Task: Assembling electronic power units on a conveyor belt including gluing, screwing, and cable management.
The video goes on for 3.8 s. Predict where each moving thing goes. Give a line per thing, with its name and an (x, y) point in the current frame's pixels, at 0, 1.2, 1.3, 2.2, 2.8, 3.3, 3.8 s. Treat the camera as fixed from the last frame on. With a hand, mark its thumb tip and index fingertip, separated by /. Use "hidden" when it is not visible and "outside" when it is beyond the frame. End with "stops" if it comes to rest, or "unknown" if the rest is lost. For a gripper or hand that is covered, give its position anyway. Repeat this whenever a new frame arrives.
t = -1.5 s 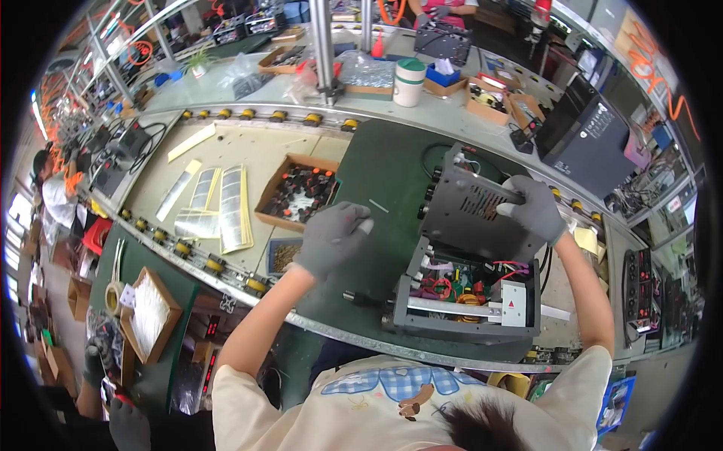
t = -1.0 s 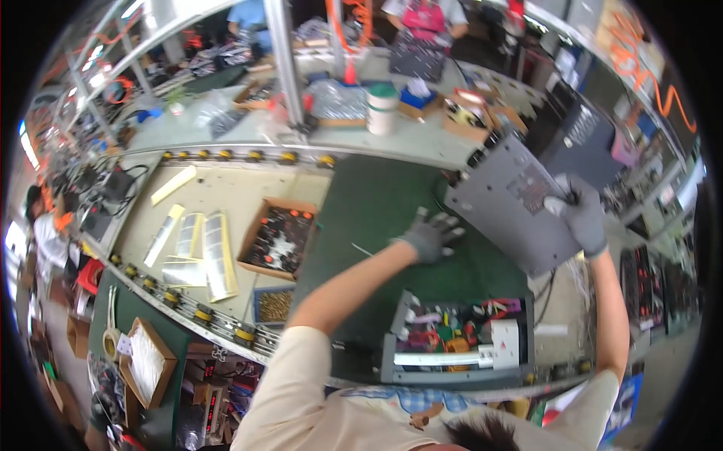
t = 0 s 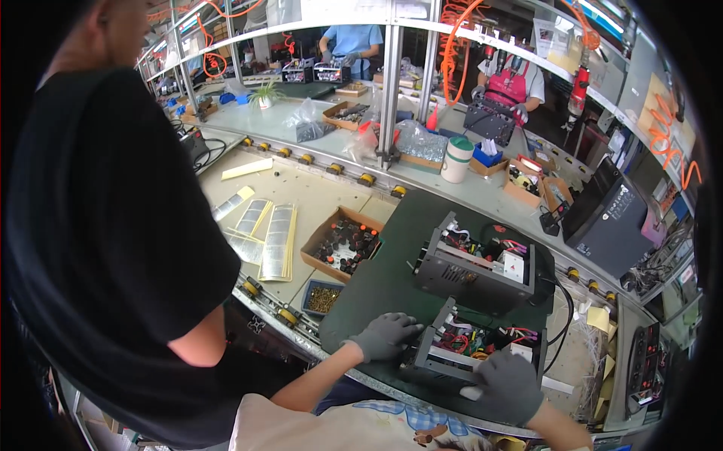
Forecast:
gray open power unit: (474, 266) (474, 266) (474, 266) (476, 258) (479, 255) (494, 263) (469, 257)
gray open power unit: (480, 350) (494, 342) (478, 352) (473, 354) stops
yellow-backed sheet of silver labels: (278, 241) (278, 241) (278, 241) (278, 241) (278, 241) (335, 227) (352, 193)
left hand: (405, 346)/(419, 325) (412, 406)/(448, 404) (418, 308)/(430, 290) (289, 244)/(278, 236) (290, 247)/(271, 245) (318, 250)/(313, 246) (319, 236)/(316, 231)
right hand: (468, 394)/(480, 374) (493, 377)/(504, 364) (473, 385)/(483, 373) (501, 260)/(505, 253) (504, 264)/(506, 258) (523, 270)/(524, 266) (502, 261)/(503, 255)

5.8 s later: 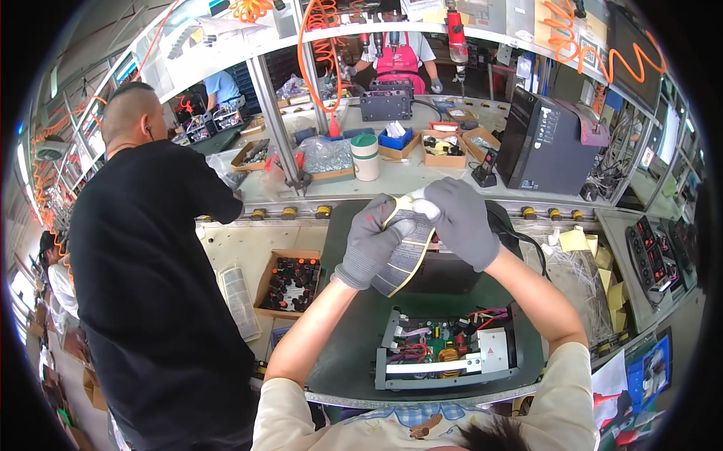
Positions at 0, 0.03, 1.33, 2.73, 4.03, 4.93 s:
yellow-backed sheet of silver labels: (404, 248) (408, 249) (399, 274) (314, 260) (345, 270) (354, 268)
silver label sticker: (416, 207) (420, 208) (423, 241) (436, 249) (440, 238) (440, 238)
left hand: (411, 228)/(415, 215) (411, 228)/(416, 215) (409, 253)/(408, 248) (364, 236)/(369, 215) (397, 249)/(386, 215) (414, 249)/(404, 215)
right hand: (427, 211)/(421, 196) (426, 210)/(424, 196) (427, 261)/(426, 245) (442, 260)/(445, 255) (448, 249)/(452, 244) (446, 250)/(451, 246)

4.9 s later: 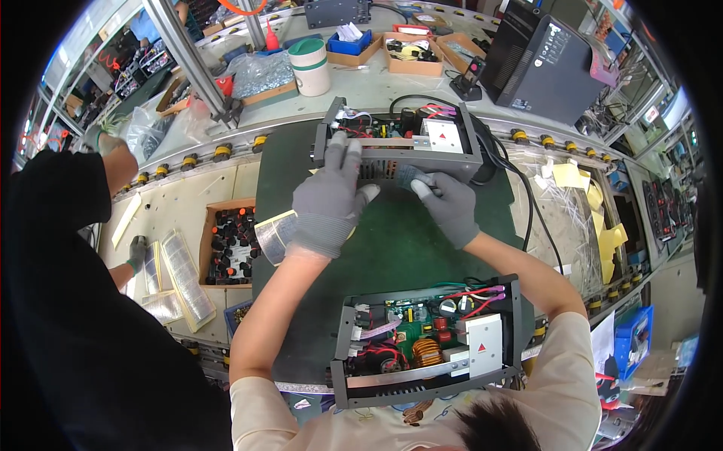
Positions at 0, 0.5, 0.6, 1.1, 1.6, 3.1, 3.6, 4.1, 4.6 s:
yellow-backed sheet of silver labels: (285, 233) (295, 198) (294, 197) (333, 200) (273, 273) (453, 399) (440, 400) (439, 405) (433, 398)
left hand: (371, 190)/(353, 142) (386, 172)/(381, 150) (386, 171)/(381, 149) (360, 151)/(329, 135) (245, 270)/(222, 216) (447, 413)/(459, 406) (431, 393)/(433, 388) (436, 402)/(436, 395) (441, 402)/(451, 396)
right hand: (418, 186)/(424, 180) (415, 201)/(419, 180) (427, 198)/(426, 185) (408, 180)/(405, 180) (444, 191)/(438, 181) (459, 394)/(449, 386) (438, 413)/(453, 395) (434, 426)/(446, 405) (442, 402)/(450, 398)

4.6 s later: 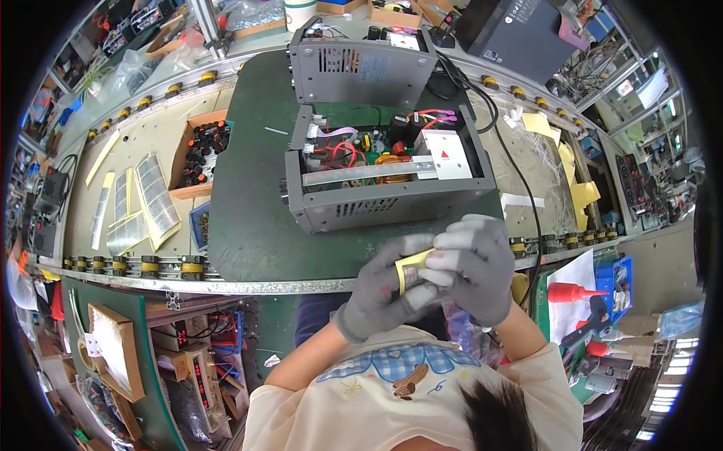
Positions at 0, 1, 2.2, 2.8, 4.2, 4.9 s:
yellow-backed sheet of silver labels: (416, 268) (450, 247) (449, 244) (422, 260) (203, 139) (203, 139)
silver label sticker: (420, 274) (410, 214) (412, 210) (414, 204) hidden hidden
left hand: (425, 283)/(436, 268) (405, 234)/(409, 229) (411, 226)/(415, 222) (381, 239)/(379, 228) (356, 140)/(359, 131) (366, 145)/(378, 138)
right hand: (427, 271)/(437, 258) (436, 222)/(446, 214) (439, 221)/(447, 213) (491, 230)/(489, 223) (411, 126)/(399, 117) (429, 165)/(412, 155)

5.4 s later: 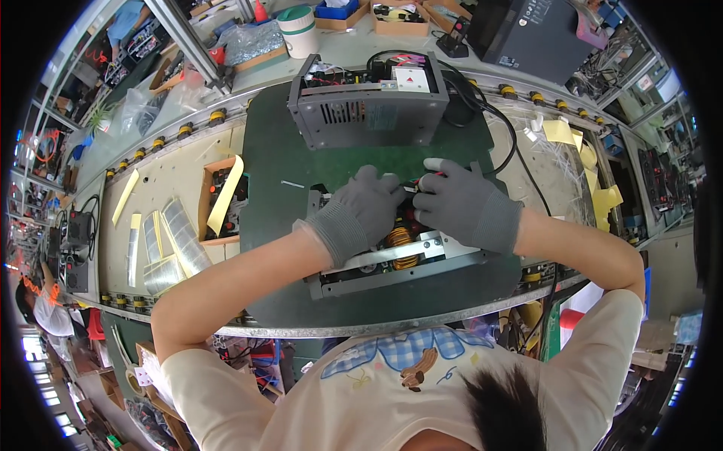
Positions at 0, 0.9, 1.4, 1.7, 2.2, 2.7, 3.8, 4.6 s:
gray open power unit: (368, 104) (359, 98) (366, 141) (374, 153) (331, 138) (345, 139) (373, 126) (361, 144)
blue hot glue gun: hidden hidden hidden hidden (616, 330) (597, 335) (466, 70) (433, 116)
left hand: (390, 210)/(387, 201) (311, 107)/(328, 80) (329, 122)/(330, 99) (349, 128)/(355, 118) (313, 106)/(314, 104) (322, 117)/(329, 110) (367, 97)/(375, 72) (313, 123)/(312, 98)
right hand: (439, 221)/(425, 215) (401, 109)/(388, 85) (437, 152)/(416, 136) (491, 112)/(481, 87) (642, 360)/(648, 350) (594, 343)/(605, 353) (450, 100)/(444, 79) (424, 138)/(430, 124)

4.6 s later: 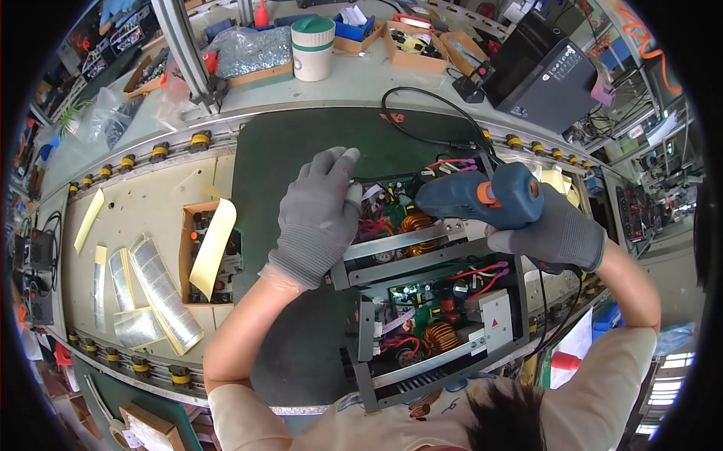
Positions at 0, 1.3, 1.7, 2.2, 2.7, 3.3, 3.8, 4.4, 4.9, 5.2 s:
gray open power unit: (411, 225) (430, 207) (437, 210) (436, 211) (441, 212) (479, 222) stops
blue hot glue gun: (486, 198) (543, 317) (529, 317) (511, 323) (589, 310) (584, 317) (542, 300) (512, 290) (495, 288) (499, 291)
left hand: (354, 189)/(356, 156) (401, 249)/(402, 205) (404, 245)/(408, 201) (404, 244)/(409, 201) (402, 245)/(408, 202) (602, 348)/(589, 334) (567, 334)/(561, 318) (541, 317)/(536, 305) (523, 318)/(520, 298) (526, 320)/(525, 300)
right hand: (498, 242)/(497, 220) (542, 362)/(550, 327) (532, 358)/(541, 331) (518, 359)/(529, 336) (575, 359)/(583, 324) (570, 372)/(588, 348) (620, 357)/(619, 355) (601, 309)/(601, 307) (607, 307)/(602, 311) (619, 323)/(619, 326)

